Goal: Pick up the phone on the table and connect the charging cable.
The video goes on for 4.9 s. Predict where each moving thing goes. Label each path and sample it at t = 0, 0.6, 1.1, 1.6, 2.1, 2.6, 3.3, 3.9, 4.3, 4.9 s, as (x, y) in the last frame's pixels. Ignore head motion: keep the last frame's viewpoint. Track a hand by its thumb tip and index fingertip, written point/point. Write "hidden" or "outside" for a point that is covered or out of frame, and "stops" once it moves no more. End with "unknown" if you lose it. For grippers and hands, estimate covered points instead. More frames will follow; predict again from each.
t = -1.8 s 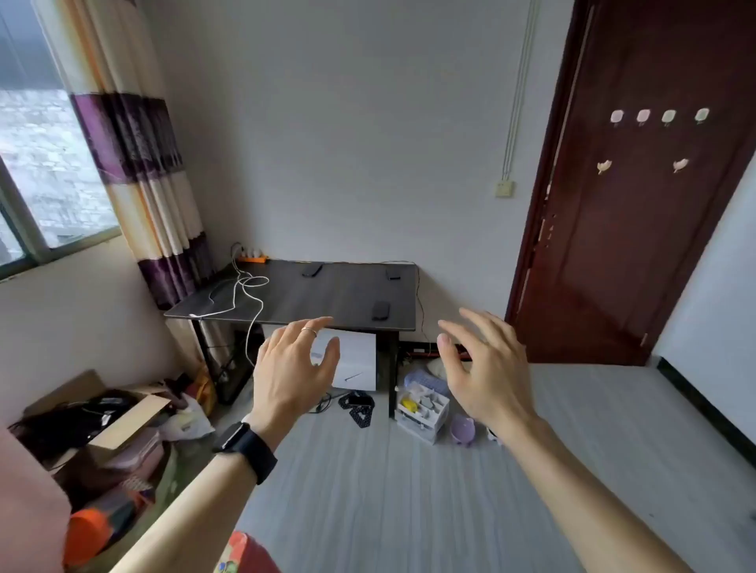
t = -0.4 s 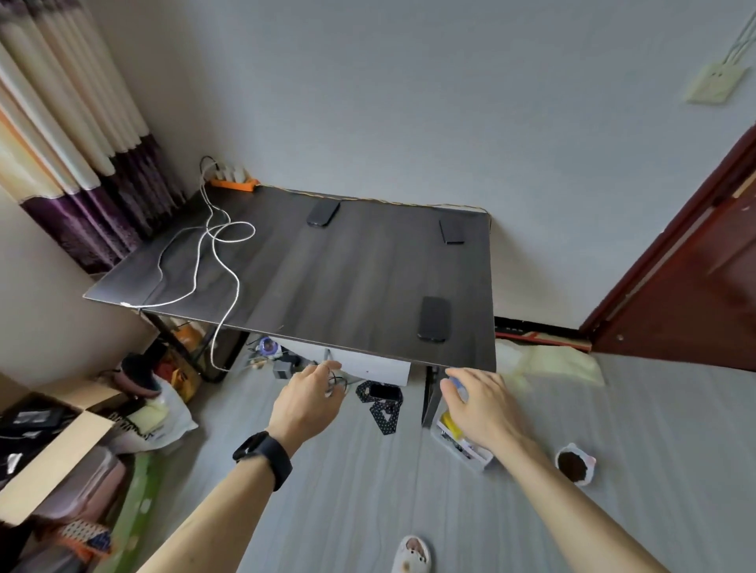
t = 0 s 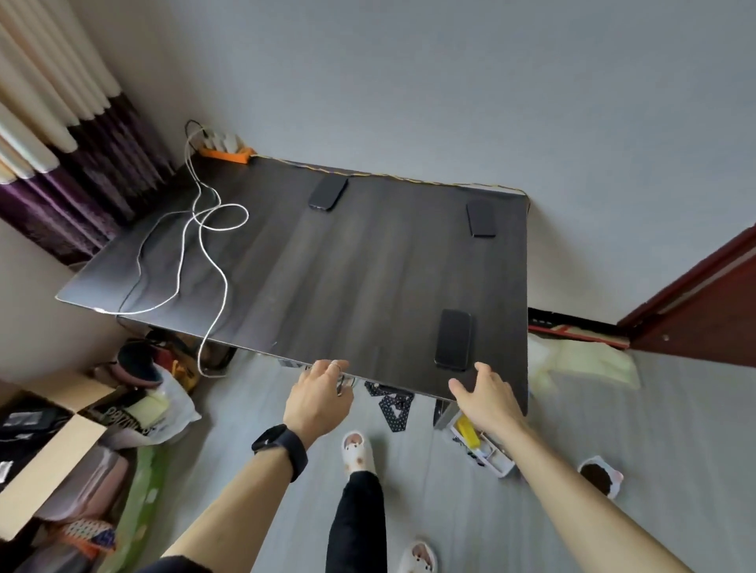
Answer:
black phone with silver rim: (454, 339) (453, 322) (437, 324) (300, 334) (149, 370) (36, 377) (52, 329) (71, 277) (86, 297) (72, 234)
gray multi-head charging cable: (144, 242) (144, 242) (144, 242) (144, 242) (144, 242) (144, 242) (144, 242) (138, 225) (136, 229) (134, 217)
white charging cable: (183, 242) (183, 242) (183, 242) (183, 242) (183, 242) (183, 242) (156, 232) (105, 214) (95, 213) (92, 193)
left hand: (346, 385)/(345, 361) (353, 324)/(351, 305) (356, 322)/(352, 320) (278, 322)/(281, 328) (118, 354)/(135, 359) outside/(15, 375) (19, 324)/(48, 329) (54, 272)/(73, 271) (62, 285)/(88, 292) (54, 229)/(78, 227)
right hand: (453, 378)/(478, 364) (427, 334)/(469, 323) (419, 333)/(452, 315) (303, 334)/(293, 310) (175, 345)/(171, 342) (112, 320)/(119, 306) (77, 289)/(92, 290) (72, 254)/(60, 254) (75, 237)/(66, 239) (90, 187)/(90, 190)

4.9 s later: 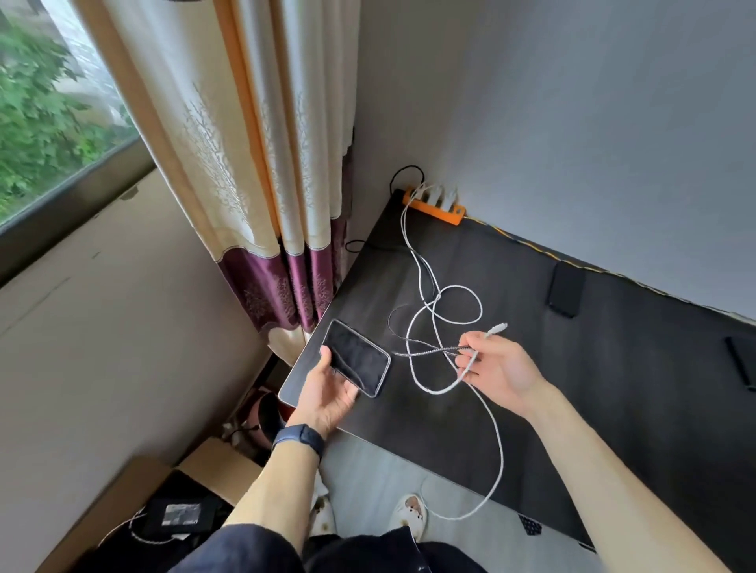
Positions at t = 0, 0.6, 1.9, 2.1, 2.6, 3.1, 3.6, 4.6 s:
black phone with silver rim: (357, 357) (378, 386) (371, 384) (359, 345) (371, 323) (383, 331) stops
gray multi-head charging cable: (392, 317) (400, 325) (401, 327) (400, 328) (405, 315) (412, 311) stops
white charging cable: (415, 319) (431, 329) (452, 293) (452, 300) (443, 322) stops
left hand: (333, 345)/(361, 344) (385, 348)/(375, 364) (366, 344)/(367, 361) (340, 328)/(347, 331) (352, 323)/(358, 321) (363, 331)/(369, 331) (364, 333)/(369, 332) (366, 327)/(374, 316)
right hand: (464, 342)/(465, 348) (445, 389)/(463, 376) (436, 317)/(430, 323) (445, 327)/(435, 332) (426, 357)/(416, 363) (425, 362)/(414, 372) (427, 355)/(408, 374) (425, 371)/(415, 387)

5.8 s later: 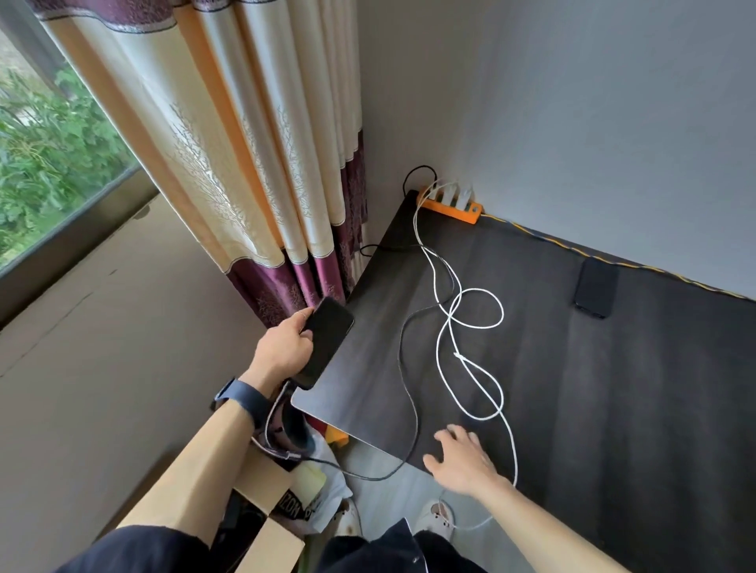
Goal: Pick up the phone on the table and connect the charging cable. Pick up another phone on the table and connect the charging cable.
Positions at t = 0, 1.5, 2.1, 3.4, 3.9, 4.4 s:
black phone with silver rim: (320, 341) (335, 373) stops
black phone with smudged screen: (595, 287) (595, 287) (595, 287) (602, 302) (542, 339) (415, 363)
left hand: (305, 332)/(310, 306) (346, 393)/(325, 369) (381, 395)/(373, 365) (606, 315)/(581, 308) (534, 352)/(529, 351) (408, 376)/(398, 369)
right hand: (426, 453)/(437, 434) (422, 457)/(430, 418) (452, 422)/(455, 402) (635, 429)/(652, 402) (589, 401)/(595, 394) (499, 394)/(496, 396)

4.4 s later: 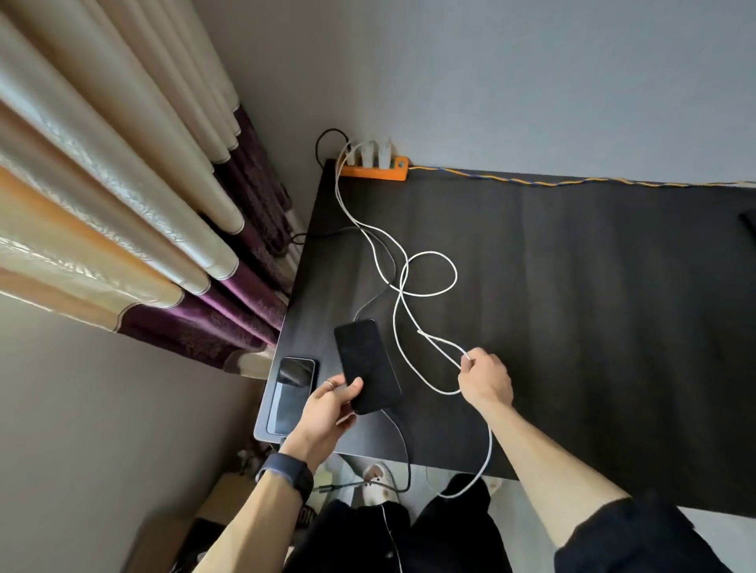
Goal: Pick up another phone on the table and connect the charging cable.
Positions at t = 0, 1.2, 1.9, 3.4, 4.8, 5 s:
black phone with smudged screen: (367, 365) (367, 365) (376, 382) (390, 383) (412, 413) (380, 409)
white charging cable: (396, 319) (394, 323) (388, 332) (384, 327) (426, 347) (425, 349)
left hand: (363, 383)/(352, 376) (370, 374)/(368, 380) (370, 390)/(367, 381) (384, 396)/(367, 365) (338, 451)/(334, 444) (331, 448)/(330, 421)
right hand: (468, 363)/(466, 366) (458, 389)/(442, 400) (410, 430)/(404, 441) (414, 434)/(413, 462) (428, 437)/(431, 427) (390, 443)/(394, 432)

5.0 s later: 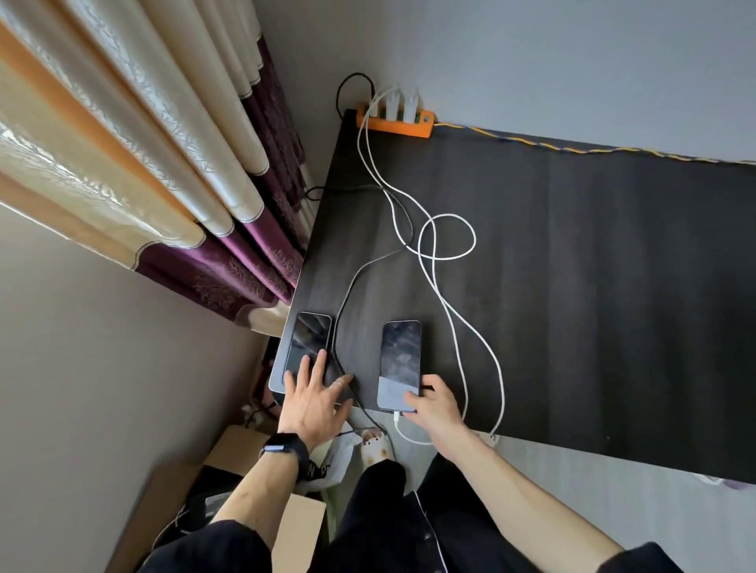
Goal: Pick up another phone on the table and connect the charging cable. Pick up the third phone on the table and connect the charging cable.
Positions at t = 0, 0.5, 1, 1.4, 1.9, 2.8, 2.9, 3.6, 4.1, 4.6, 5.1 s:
black phone with smudged screen: (400, 365) (385, 358) stops
plain black phone: outside outside outside outside outside outside outside outside outside (725, 418) (561, 469)
white charging cable: (446, 310) (426, 309) stops
left hand: (348, 401)/(346, 376) (339, 407)/(342, 373) (343, 406)/(343, 370) (356, 394)/(354, 371) (730, 384)/(733, 332) outside outside outside outside outside/(745, 414) (587, 499)/(582, 491)
right hand: (407, 399)/(411, 389) (390, 386)/(403, 383) (389, 392)/(407, 385) (418, 388)/(432, 379) outside outside outside outside outside outside (619, 501)/(607, 496)

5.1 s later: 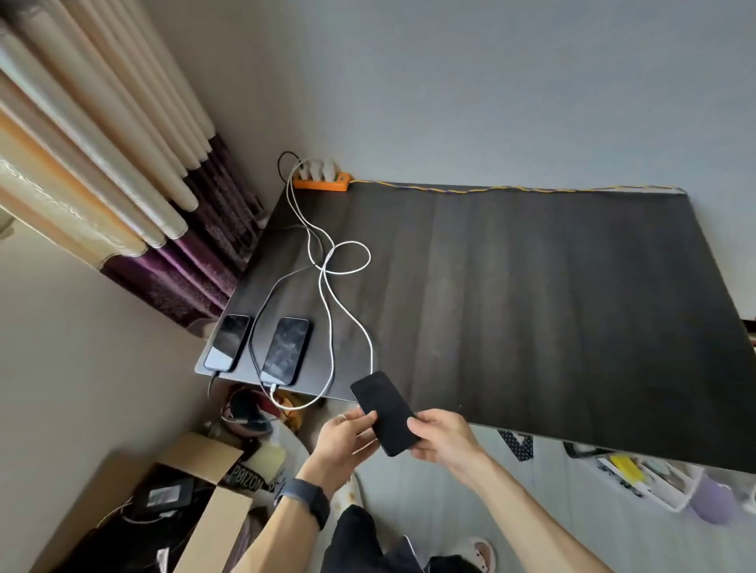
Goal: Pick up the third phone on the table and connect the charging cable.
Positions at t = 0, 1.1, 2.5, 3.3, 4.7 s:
plain black phone: (386, 412) (339, 391) (360, 335) (406, 332) (356, 366)
white charging cable: (352, 317) (347, 317) (387, 311) (364, 314) (368, 327)
left hand: (379, 419)/(381, 416) (314, 384)/(330, 381) (345, 338)/(353, 331) (386, 336)/(401, 331) (343, 367)/(349, 360)
right hand: (410, 425)/(410, 427) (361, 348)/(358, 357) (497, 310)/(468, 316) (419, 366)/(415, 365) (432, 464)/(446, 472)

